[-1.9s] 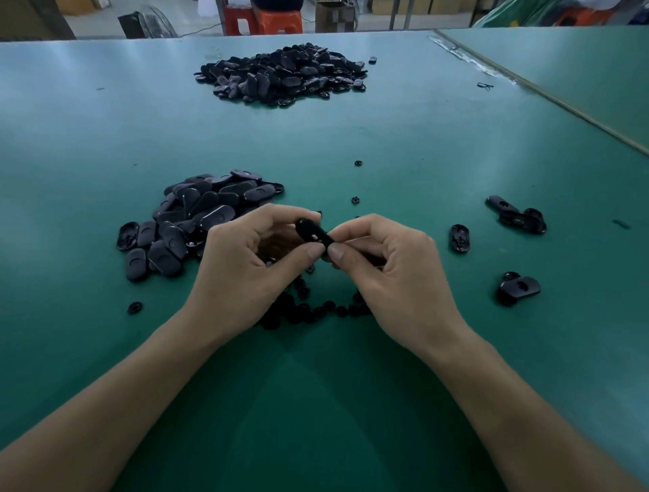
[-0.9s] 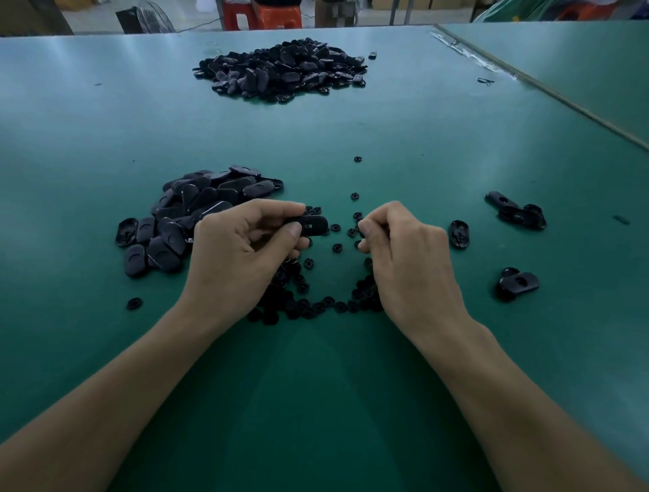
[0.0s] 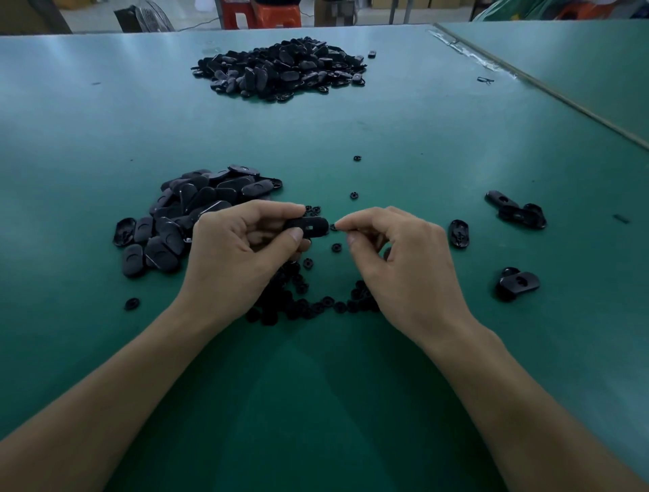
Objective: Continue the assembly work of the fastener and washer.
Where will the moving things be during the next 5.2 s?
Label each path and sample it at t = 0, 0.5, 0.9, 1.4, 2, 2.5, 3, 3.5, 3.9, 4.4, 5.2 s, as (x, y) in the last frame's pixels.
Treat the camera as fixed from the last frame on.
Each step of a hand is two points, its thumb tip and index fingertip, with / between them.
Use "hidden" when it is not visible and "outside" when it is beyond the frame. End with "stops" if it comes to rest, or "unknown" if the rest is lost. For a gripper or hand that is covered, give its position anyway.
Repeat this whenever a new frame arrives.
black oval plastic fastener: (308, 227) (311, 234) (314, 240) (318, 238) (306, 234) (304, 237) (316, 236) (320, 239) (299, 225) (223, 221) hidden
black oval plastic fastener: (458, 233) (458, 233) (458, 233) (458, 233) (458, 233) (458, 233) (458, 233) (458, 233) (458, 233) (415, 237) (334, 243)
left hand: (300, 233)/(305, 209) (304, 240)/(313, 214) (312, 248)/(321, 225) (322, 253)/(331, 221) (317, 245)/(320, 221) (316, 241)/(321, 221) (320, 243)/(318, 218) (322, 250)/(321, 228) (296, 224)/(296, 208) (245, 207)/(248, 202) (328, 239)/(330, 222)
right hand: (354, 232)/(337, 222) (334, 240)/(323, 238) (330, 240)/(325, 237) (335, 237)/(327, 233) (328, 241)/(316, 227) (327, 246)/(316, 228) (328, 244)/(320, 229) (329, 247)/(325, 242) (360, 222)/(353, 208) (449, 244)/(426, 221) (333, 248)/(334, 224)

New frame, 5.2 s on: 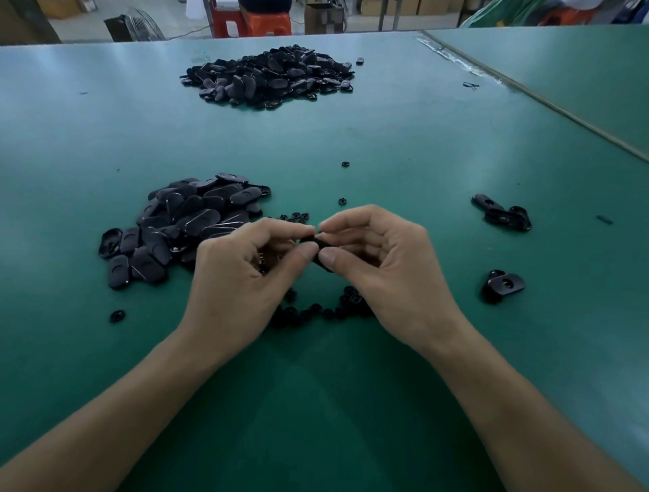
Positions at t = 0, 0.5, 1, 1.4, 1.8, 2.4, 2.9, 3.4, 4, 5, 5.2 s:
black oval plastic fastener: (318, 251) (312, 240) (299, 238) (296, 237) (297, 237) (295, 233) (301, 243) (300, 243) (292, 243) (304, 242) (304, 241)
left hand: (315, 246)/(316, 229) (300, 232)/(299, 224) (309, 244)/(307, 216) (285, 222)/(290, 219) (291, 231)/(289, 219) (288, 232)/(284, 217) (303, 245)/(304, 229) (305, 253)/(308, 233) (310, 247)/(305, 232) (308, 248)/(306, 225) (307, 249)/(307, 222)
right hand: (319, 255)/(320, 232) (323, 245)/(317, 236) (328, 244)/(318, 241) (321, 253)/(316, 242) (329, 241)/(332, 250) (329, 234)/(320, 233) (319, 243)/(311, 234) (313, 249)/(308, 245) (314, 246)/(305, 241) (315, 249)/(311, 245) (314, 248)/(313, 250)

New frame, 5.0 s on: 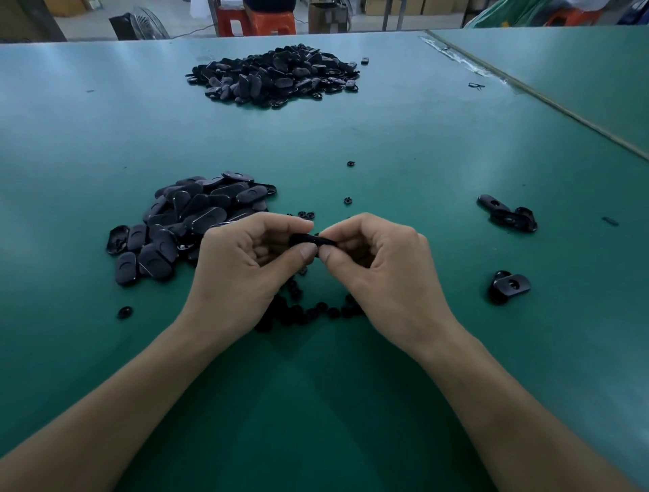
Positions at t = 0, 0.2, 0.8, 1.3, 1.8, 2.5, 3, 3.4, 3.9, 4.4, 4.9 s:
black oval plastic fastener: (312, 240) (313, 239) (311, 245) (309, 248) (220, 213) hidden hidden hidden hidden hidden hidden
black oval plastic fastener: (512, 285) (512, 285) (512, 285) (512, 285) (512, 285) (452, 258) (416, 242) (370, 223) (318, 236) (317, 238) (304, 238)
left hand: (316, 247)/(313, 224) (314, 248)/(315, 221) (315, 251)/(307, 234) (308, 253)/(307, 240) (233, 201)/(237, 192) (215, 212)/(223, 201) (270, 232)/(275, 233) (325, 247)/(314, 229) (308, 238)/(311, 228) (315, 243)/(314, 231) (325, 248)/(312, 241)
right hand: (322, 248)/(318, 244) (321, 247)/(320, 249) (320, 251)/(315, 243) (323, 250)/(313, 239) (398, 243)/(393, 232) (432, 264)/(401, 224) (440, 236)/(413, 203) (379, 211)/(376, 201) (334, 226)/(328, 225) (329, 238)/(332, 231) (323, 244)/(322, 249)

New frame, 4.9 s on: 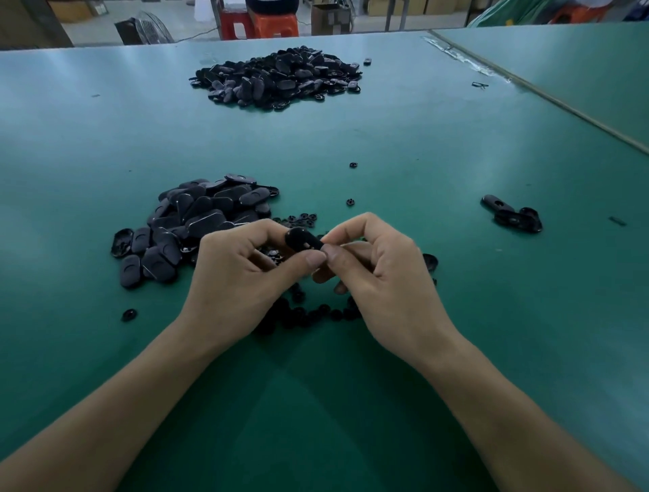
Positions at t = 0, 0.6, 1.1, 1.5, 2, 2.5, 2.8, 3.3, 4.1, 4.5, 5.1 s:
black oval plastic fastener: (304, 241) (279, 211) (295, 219) (308, 236) (308, 245) (307, 249) (310, 248) (306, 253) (310, 244) (312, 247) (308, 249)
left hand: (327, 250)/(313, 244) (283, 219)/(291, 194) (287, 222)/(301, 196) (308, 242)/(307, 224) (309, 253)/(312, 231) (312, 257)/(316, 235) (312, 256)/(314, 233) (314, 259)/(316, 242) (315, 256)/(314, 227) (314, 259)/(314, 232) (311, 253)/(308, 234)
right hand: (325, 246)/(324, 251) (306, 271)/(303, 267) (324, 248)/(327, 256) (327, 248)/(331, 239) (321, 247)/(320, 245) (320, 252)/(316, 252) (325, 249)/(318, 252) (321, 255)/(316, 250) (323, 252)/(314, 239) (324, 252)/(313, 251) (324, 251)/(310, 234)

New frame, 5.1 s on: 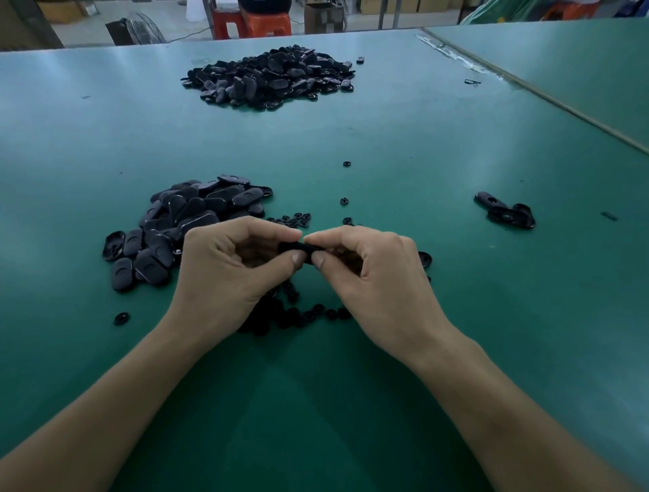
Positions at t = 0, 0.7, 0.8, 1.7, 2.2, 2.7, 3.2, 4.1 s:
black oval plastic fastener: (299, 250) (220, 222) (218, 221) hidden hidden hidden hidden hidden
black oval plastic fastener: (425, 260) hidden hidden (379, 243) (327, 253) (313, 237) (297, 232) (285, 229)
left hand: (304, 253)/(300, 234) (229, 214)/(219, 200) (229, 215)/(216, 206) (309, 243)/(298, 237) (328, 261)/(320, 251) (298, 232)/(299, 235) (287, 226)/(291, 209) (276, 222)/(280, 213)
right hand: (317, 251)/(303, 234) (388, 247)/(390, 230) (389, 246)/(389, 227) (383, 199)/(381, 198) (323, 228)/(332, 227) (319, 241)/(328, 235) (334, 241)/(330, 231) (316, 258)/(314, 262)

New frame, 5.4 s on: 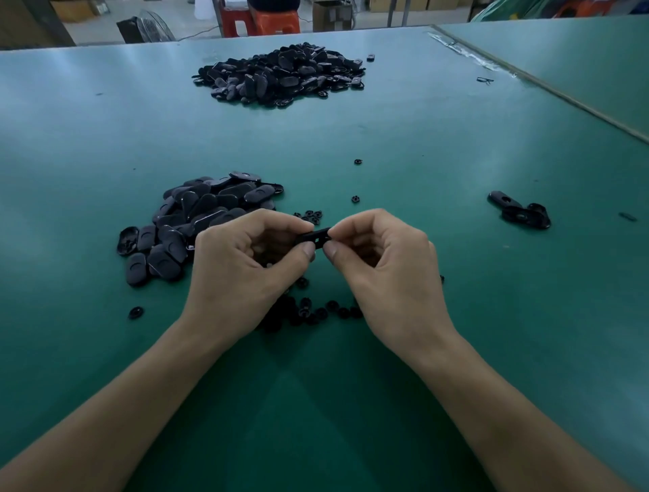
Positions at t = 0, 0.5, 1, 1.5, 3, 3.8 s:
black oval plastic fastener: (315, 237) (313, 245) (303, 242) (308, 243) (312, 251) (228, 217)
left hand: (311, 244)/(314, 226) (315, 252)/(317, 233) (314, 249)/(316, 230) (318, 247)/(317, 229) (313, 258)/(313, 242) (232, 205)/(225, 207)
right hand: (325, 244)/(326, 237) (327, 245)/(319, 242) (322, 251)/(311, 239) (323, 249)/(309, 232) (326, 253)/(314, 246) (456, 228)/(479, 204)

